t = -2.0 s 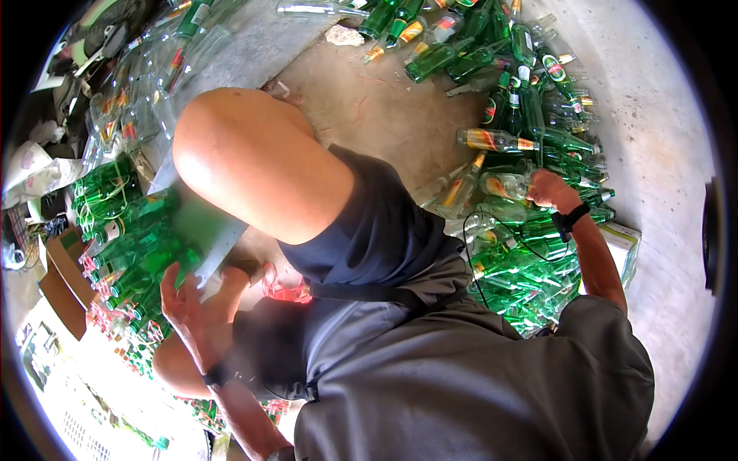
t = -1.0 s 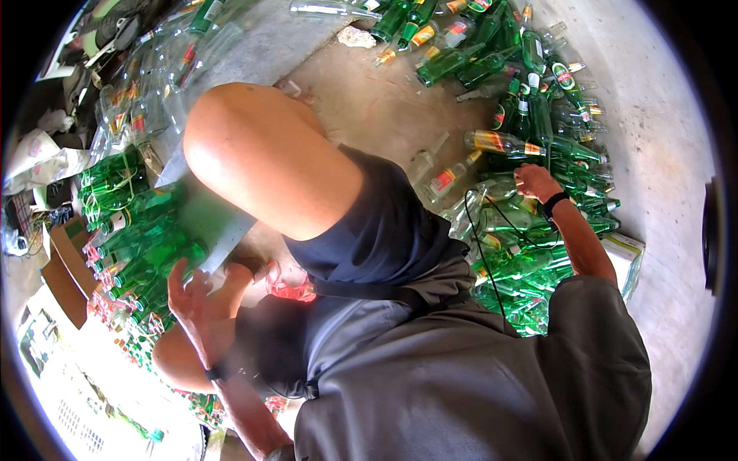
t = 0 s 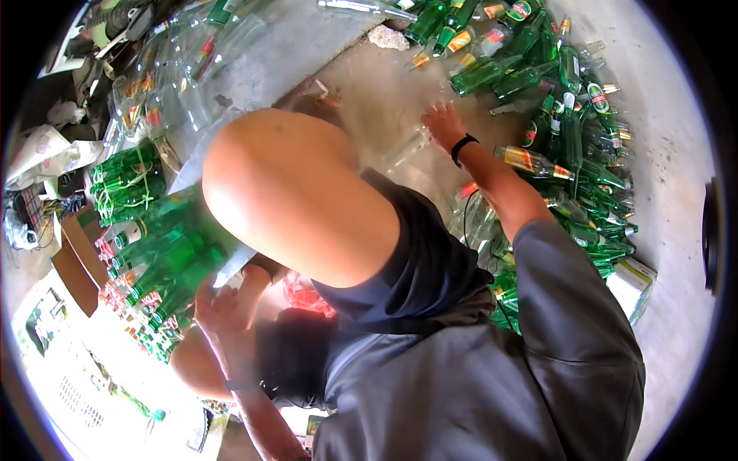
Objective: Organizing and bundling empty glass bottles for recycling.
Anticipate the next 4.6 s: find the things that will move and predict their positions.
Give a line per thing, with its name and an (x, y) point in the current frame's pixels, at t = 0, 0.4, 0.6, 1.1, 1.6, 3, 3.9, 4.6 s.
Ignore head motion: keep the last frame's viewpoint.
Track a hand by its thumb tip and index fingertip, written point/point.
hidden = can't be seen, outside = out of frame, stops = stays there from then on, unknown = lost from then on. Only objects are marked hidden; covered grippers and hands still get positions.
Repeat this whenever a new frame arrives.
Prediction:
clear unlabeled glass bottle: (404, 150) (410, 159) (434, 160) (504, 159) (536, 135) (538, 138) stops
clear bottle with orange label: (467, 191) (467, 191) (467, 191) (467, 191) (467, 191) (467, 191) (467, 191) (469, 170)
left hand: (229, 285)/(215, 274) (232, 277)/(219, 265) (232, 275)/(219, 262) (236, 274)/(222, 259) (234, 280)/(221, 265) (232, 280)/(222, 267) (241, 279)/(228, 265) (248, 285)/(229, 267)
right hand: (432, 129)/(426, 119) (452, 154)/(455, 152) (465, 169)/(472, 170) (527, 182)/(536, 175) (556, 148)/(563, 145) (548, 148)/(553, 128) (500, 156)/(501, 144) (482, 166)/(477, 155)

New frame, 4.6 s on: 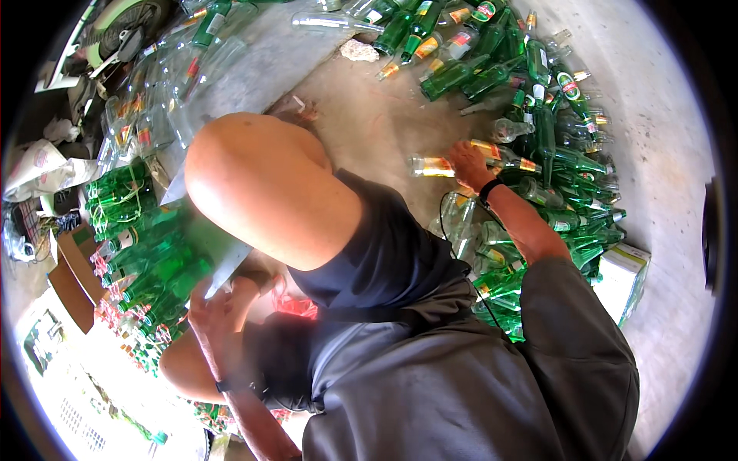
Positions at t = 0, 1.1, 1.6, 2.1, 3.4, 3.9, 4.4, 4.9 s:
clear bottle with orange label: (438, 167) (424, 167) (449, 166) (467, 171) stops
green embossed beer bottle: (450, 78) (450, 78) (450, 78) (450, 78) (455, 78) (455, 79) (446, 82) (415, 10)
left hand: (232, 291)/(214, 275) (227, 288)/(214, 276) (225, 286)/(215, 275) (229, 288)/(217, 275) (234, 296)/(225, 284) (236, 300)/(229, 285) (236, 289)/(228, 277) (217, 283)/(210, 267)
right hand: (457, 166)/(451, 156) (435, 176)/(426, 159) (459, 175)/(454, 159) (470, 176)/(468, 162) (434, 85)/(441, 100) (434, 82)/(441, 91) (448, 88)/(440, 89) (442, 77)/(415, 48)

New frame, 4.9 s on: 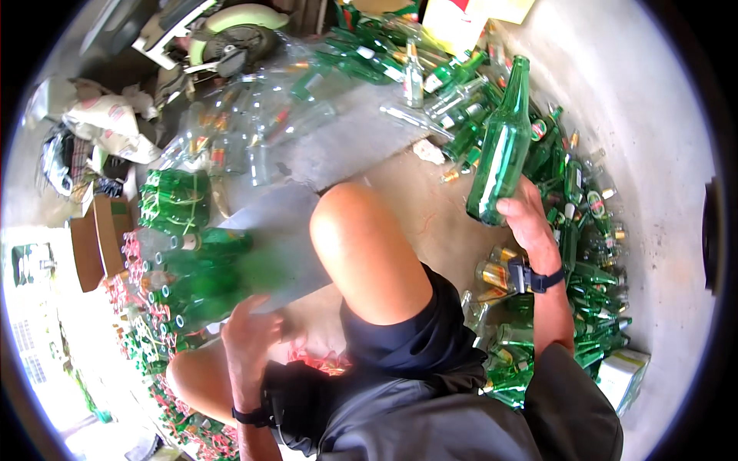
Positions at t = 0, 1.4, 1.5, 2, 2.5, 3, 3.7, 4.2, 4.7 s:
green embossed beer bottle: (502, 150) (367, 338) (365, 337) (368, 331) (376, 337) (372, 338) (259, 365) (213, 313) (219, 296)
left hand: (273, 315)/(266, 298) (231, 324)/(258, 272) (233, 322)/(261, 270) (231, 321)/(257, 269) (243, 342)/(272, 280) (238, 350)/(268, 289) (153, 396)/(158, 328) (195, 308)/(193, 299) (209, 291)/(208, 288)
right hand: (504, 202)/(488, 171) (495, 305)/(503, 290) (500, 315)/(504, 296) (506, 316)/(508, 312) (506, 305)/(503, 303) (488, 283)/(488, 280) (459, 285)/(464, 286) (468, 285)/(471, 284) (474, 277)/(475, 276)

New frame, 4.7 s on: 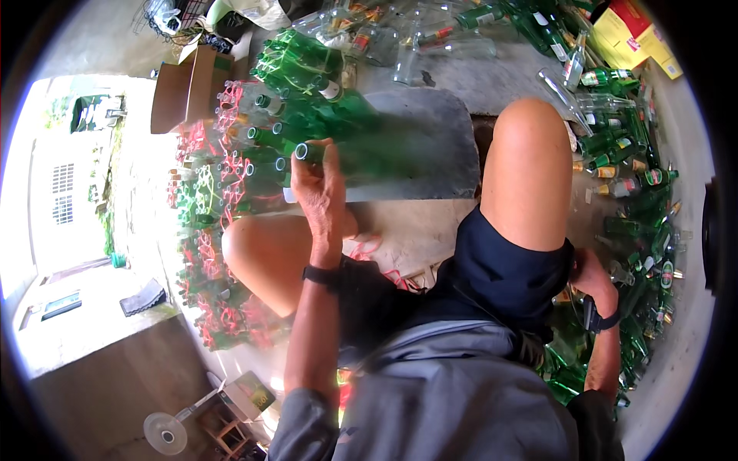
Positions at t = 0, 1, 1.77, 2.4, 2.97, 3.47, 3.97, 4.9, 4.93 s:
green embossed beer bottle: (340, 156) (340, 129) (337, 142) hidden hidden hidden hidden hidden hidden
green glass beer bottle: (626, 227) (626, 227) (626, 227) (625, 227) (622, 233) (619, 229) (627, 203) outside (521, 0)
left hand: (331, 146)/(330, 143) (331, 119)/(323, 120) (324, 134)/(305, 126) (320, 191)/(305, 173) (323, 208)/(307, 184) (322, 212)/(306, 188) (320, 214)/(308, 191) (502, 56)/outside (512, 49)/outside
right hand: (567, 264)/(567, 264) (552, 278)/(554, 264) (550, 236)/(549, 239) (618, 223)/(622, 234) (622, 227)/(624, 239) (618, 222)/(618, 231) (626, 199)/(623, 203) (532, 75)/(544, 10) (528, 84)/(538, 16)

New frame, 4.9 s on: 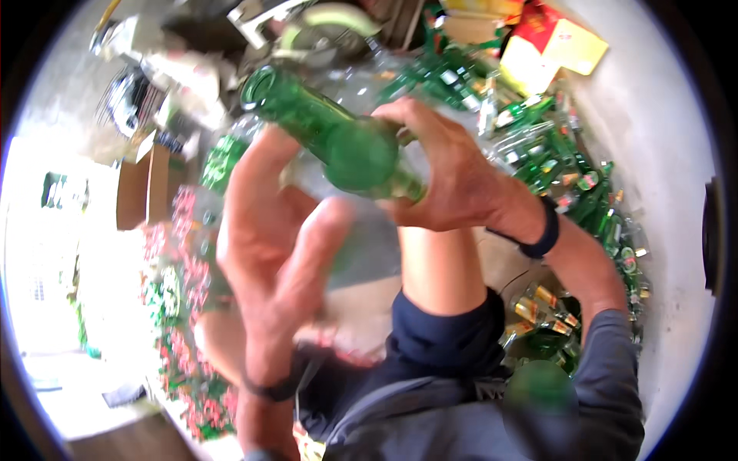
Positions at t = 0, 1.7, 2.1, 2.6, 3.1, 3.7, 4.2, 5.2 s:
green glass beer bottle: (344, 141) (276, 271) stops
left hand: (326, 205)/(282, 139) (277, 263)/(270, 259) (276, 269)/(270, 263) (275, 269)/(268, 265) (282, 285)/(269, 279) (299, 323)/(284, 310) (317, 326)/(304, 313) (315, 328)/(308, 317)
right hand: (390, 187)/(384, 124) (402, 241)/(399, 225) (394, 246)/(403, 237) (437, 193)/(436, 184) (503, 215)/(508, 206) (517, 210)/(518, 193) (530, 197)/(531, 185) (527, 202)/(527, 203)

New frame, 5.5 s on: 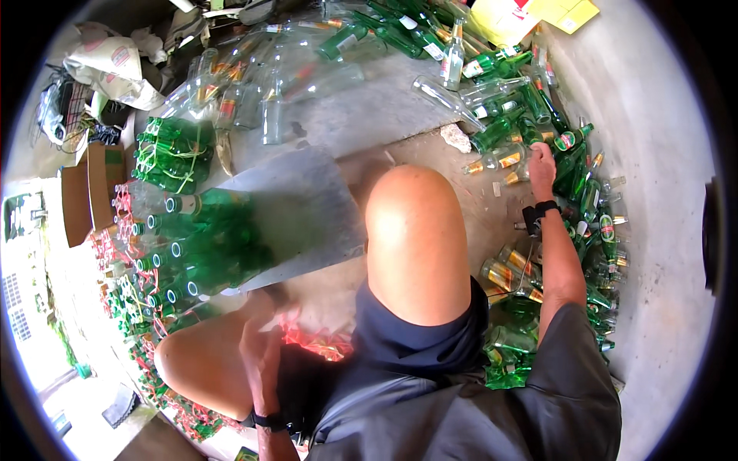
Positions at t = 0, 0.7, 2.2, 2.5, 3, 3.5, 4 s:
green bottle with yellow label: (529, 130) (471, 155) (275, 133) (280, 130) stops
left hand: (277, 329)/(265, 317) (254, 359)/(242, 344) (224, 390)/(221, 387) (221, 389)/(224, 387) (221, 390)/(225, 389) (204, 418)/(210, 408) (299, 411)/(299, 408)
right hand: (534, 147)/(530, 143) (510, 138)/(500, 140) (283, 111)/(286, 107) (283, 109)/(283, 100) (289, 107)/(281, 91) (318, 117)/(311, 117) (354, 141)/(351, 135)

